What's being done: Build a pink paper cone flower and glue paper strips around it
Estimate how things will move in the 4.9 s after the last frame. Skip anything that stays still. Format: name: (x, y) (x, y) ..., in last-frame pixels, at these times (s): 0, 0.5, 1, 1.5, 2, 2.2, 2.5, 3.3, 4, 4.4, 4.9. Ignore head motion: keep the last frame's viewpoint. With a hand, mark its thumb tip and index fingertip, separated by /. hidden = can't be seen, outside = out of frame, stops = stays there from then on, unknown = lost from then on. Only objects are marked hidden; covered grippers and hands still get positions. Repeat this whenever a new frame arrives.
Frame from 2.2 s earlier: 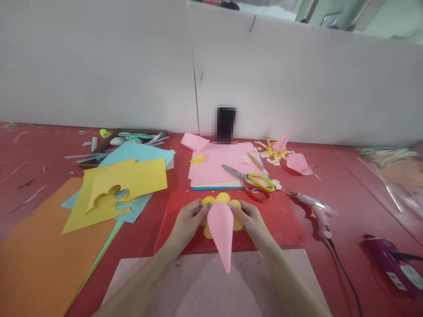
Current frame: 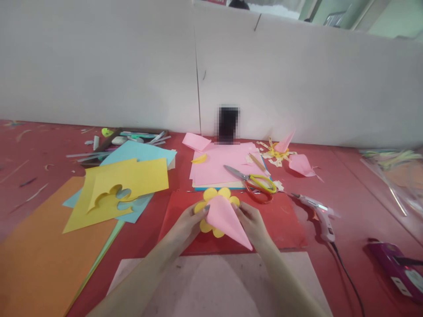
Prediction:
pink paper cone with yellow flower base: (220, 214) (223, 214) (224, 212) (217, 199) (222, 201) (223, 200) (224, 200) (219, 204) (226, 196) (235, 190) (241, 187)
left hand: (210, 207)/(218, 206) (216, 213)/(221, 204) (217, 215)/(221, 205) (205, 201)/(209, 195) (211, 204)/(212, 197) (211, 203)/(211, 196) (222, 223)/(223, 208) (224, 230)/(224, 226) (222, 219)/(221, 222) (209, 206)/(209, 208) (215, 212)/(215, 213)

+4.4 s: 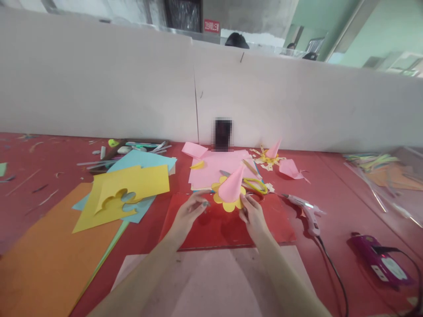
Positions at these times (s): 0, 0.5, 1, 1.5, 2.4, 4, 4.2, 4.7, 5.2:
pink paper cone with yellow flower base: (229, 190) (235, 187) (219, 200) (218, 205) (218, 205) (218, 205) (218, 205) (220, 202) (226, 188)
yellow-handled scissors: (249, 182) (249, 182) (249, 182) (249, 182) (250, 176) (263, 175) stops
left hand: (206, 204)/(206, 207) (212, 210)/(212, 212) (188, 198)/(191, 194) (204, 208)/(209, 198) (201, 211)/(209, 199) (200, 202)/(203, 189) (197, 202)/(203, 190) (207, 209)/(212, 195) (199, 204)/(202, 192)
right hand: (241, 195)/(241, 202) (243, 194)/(243, 200) (233, 199)/(234, 207) (237, 198)/(236, 195) (253, 183)/(259, 181) (307, 207)/(308, 208) (270, 202)/(269, 207) (215, 205)/(222, 193) (224, 190)/(234, 176)

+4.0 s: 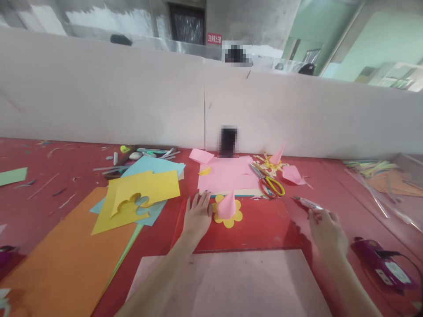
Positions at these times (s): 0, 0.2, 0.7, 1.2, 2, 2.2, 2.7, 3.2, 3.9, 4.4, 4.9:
pink paper cone with yellow flower base: (227, 208) (227, 208) (229, 206) (234, 192) (226, 175) stops
yellow paper sheet with flower cutout: (137, 195) (137, 195) (137, 195) (137, 195) (137, 195) (130, 196) (118, 196) stops
light blue paper sheet: (153, 166) (153, 166) (153, 166) (153, 166) (153, 166) (150, 165) (132, 167) stops
bunch of beige paper strips: hidden hidden hidden hidden hidden hidden (178, 170) (186, 169) (188, 167) (188, 168) (185, 170)
left hand: (209, 206)/(212, 194) (207, 205)/(212, 194) (217, 212)/(220, 199) (209, 207)/(211, 196) (197, 199)/(190, 191) (186, 189)/(180, 181) (185, 179)/(175, 171) (191, 170)/(176, 167) (190, 172)/(183, 168) (185, 172)/(183, 168) (185, 174)/(181, 170)
right hand: (312, 211)/(313, 212) (276, 206)/(276, 211) (225, 208)/(230, 197) (232, 194)/(241, 181) (225, 182)/(234, 171) (225, 182)/(234, 171) (225, 181)/(233, 170) (225, 181)/(233, 170) (226, 178)/(233, 170) (234, 164)/(238, 160) (224, 156)/(229, 155)

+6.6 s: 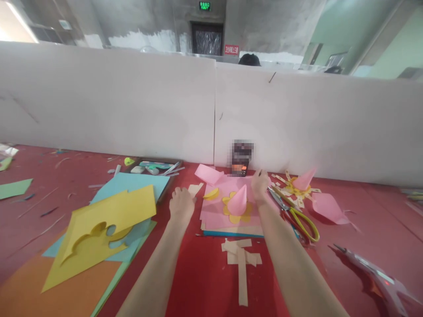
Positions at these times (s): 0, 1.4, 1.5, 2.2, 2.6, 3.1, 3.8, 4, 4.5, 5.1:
small stack of beige paper strips: (194, 189) (241, 244) (245, 256) (244, 249) (243, 246) (249, 245) (252, 253) (255, 253) (278, 241) (256, 246)
left hand: (193, 197)/(187, 193) (240, 235)/(239, 217) (239, 242)/(236, 230) (229, 240)/(227, 243) (237, 248)/(231, 256) (243, 251)/(237, 256) (243, 251)/(242, 249) (247, 257)/(246, 252) (240, 249)/(240, 239) (242, 248)/(240, 246)
right hand: (258, 170)/(252, 172) (263, 236)/(256, 232) (262, 237)/(255, 233) (254, 241)/(250, 235) (252, 245)/(247, 240) (251, 239)/(248, 246) (259, 237)/(256, 243) (260, 236)/(257, 243) (275, 231)/(271, 237) (253, 238)/(249, 245)

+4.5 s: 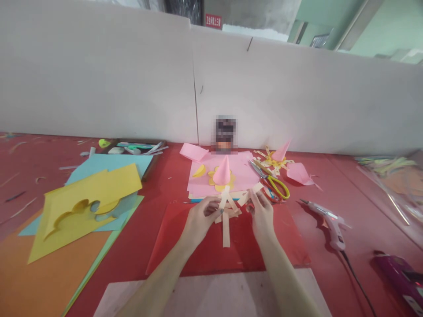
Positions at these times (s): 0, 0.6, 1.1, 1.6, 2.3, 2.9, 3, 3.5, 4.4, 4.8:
small stack of beige paper strips: (250, 194) (231, 199) (228, 200) (228, 199) (239, 195) (240, 196) (240, 196) (239, 196) (222, 206) (228, 205)
left hand: (221, 210)/(221, 203) (222, 209)/(221, 208) (222, 208)/(221, 202) (221, 208)/(220, 209) (216, 208)/(216, 203) (225, 217)/(228, 211) (224, 215)/(227, 213) (219, 210)/(222, 210) (214, 200)/(215, 200) (213, 199)/(213, 200)
right hand: (250, 192)/(248, 198) (232, 200)/(229, 207) (231, 201)/(228, 209) (230, 200)/(226, 207) (239, 196)/(239, 202) (238, 196)/(238, 200) (238, 196)/(237, 201) (238, 197)/(238, 205) (221, 212)/(222, 220) (228, 206)/(225, 209)

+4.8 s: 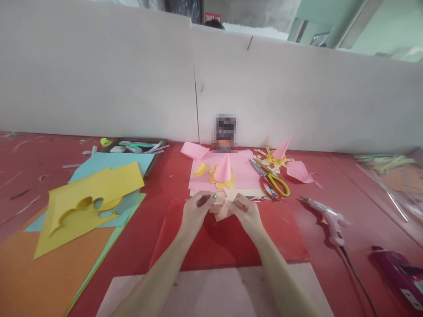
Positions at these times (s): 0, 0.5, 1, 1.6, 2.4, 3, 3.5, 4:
small stack of beige paper strips: (229, 202) (232, 196) (231, 197) (239, 192) (232, 196) (237, 196) (247, 194) (246, 193)
left hand: (214, 197)/(214, 197) (215, 200)/(217, 196) (216, 201)/(216, 199) (214, 198)/(213, 197) (221, 203)/(220, 204) (217, 202)/(218, 202) (217, 210)/(216, 207) (217, 211)/(217, 211)
right hand: (229, 203)/(226, 206) (233, 198)/(235, 207) (231, 200)/(233, 207) (238, 195)/(237, 199) (230, 199)/(228, 202) (239, 193)/(239, 205) (251, 191)/(250, 200) (248, 191)/(248, 201)

